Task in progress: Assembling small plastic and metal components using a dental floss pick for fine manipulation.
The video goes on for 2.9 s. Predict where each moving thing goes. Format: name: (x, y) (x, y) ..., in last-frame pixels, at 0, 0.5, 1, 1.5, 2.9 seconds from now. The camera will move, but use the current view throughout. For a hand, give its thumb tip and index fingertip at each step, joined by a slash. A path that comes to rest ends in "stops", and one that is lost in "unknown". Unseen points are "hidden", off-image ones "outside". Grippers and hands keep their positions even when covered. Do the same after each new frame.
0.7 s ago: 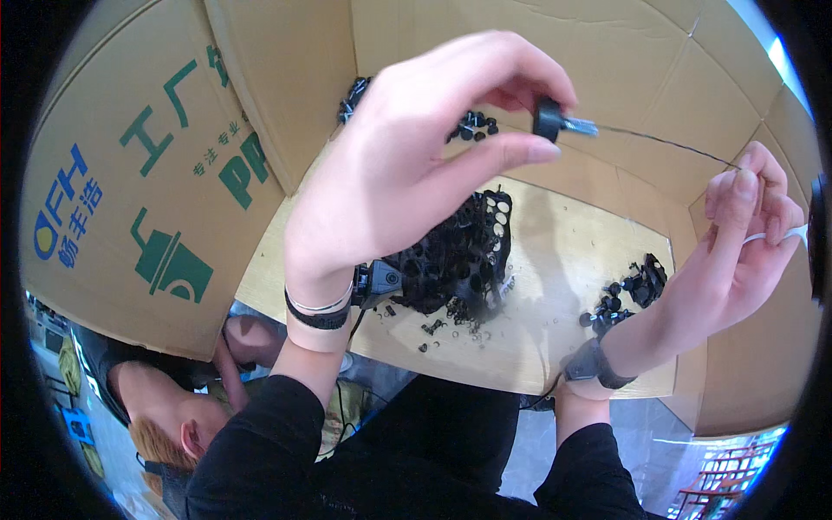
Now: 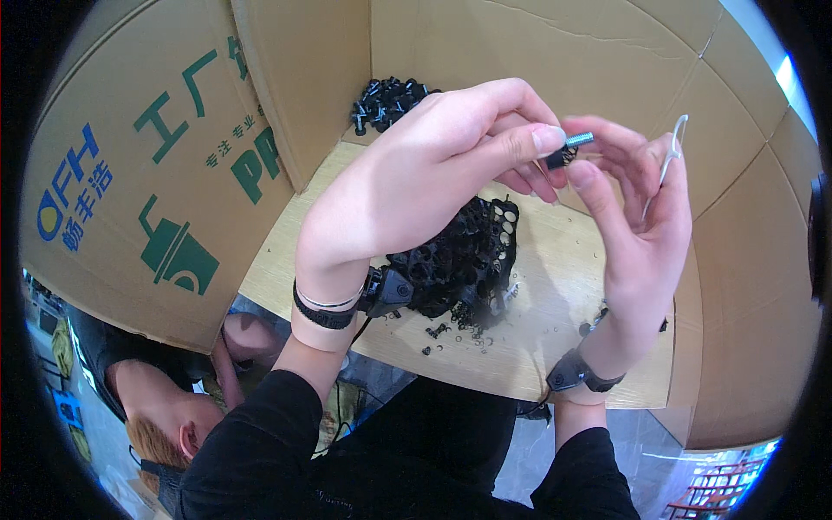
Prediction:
metal bolt with black plastic head: (562, 146) (550, 145) (541, 143) (553, 144) (577, 131)
white dental floss pick: (671, 156) (713, 160) (749, 194) (722, 170) (745, 197)
thin curly black plastic strand: (568, 156) (613, 149) (641, 148) (599, 142) (641, 150)
left hand: (558, 125)/(558, 144) (541, 172)/(537, 125) (541, 155)/(524, 123) (537, 122)/(554, 117) (559, 135)/(537, 111)
right hand: (583, 164)/(614, 150) (626, 137)/(670, 170) (679, 151)/(711, 201) (649, 143)/(686, 184) (652, 136)/(707, 191)

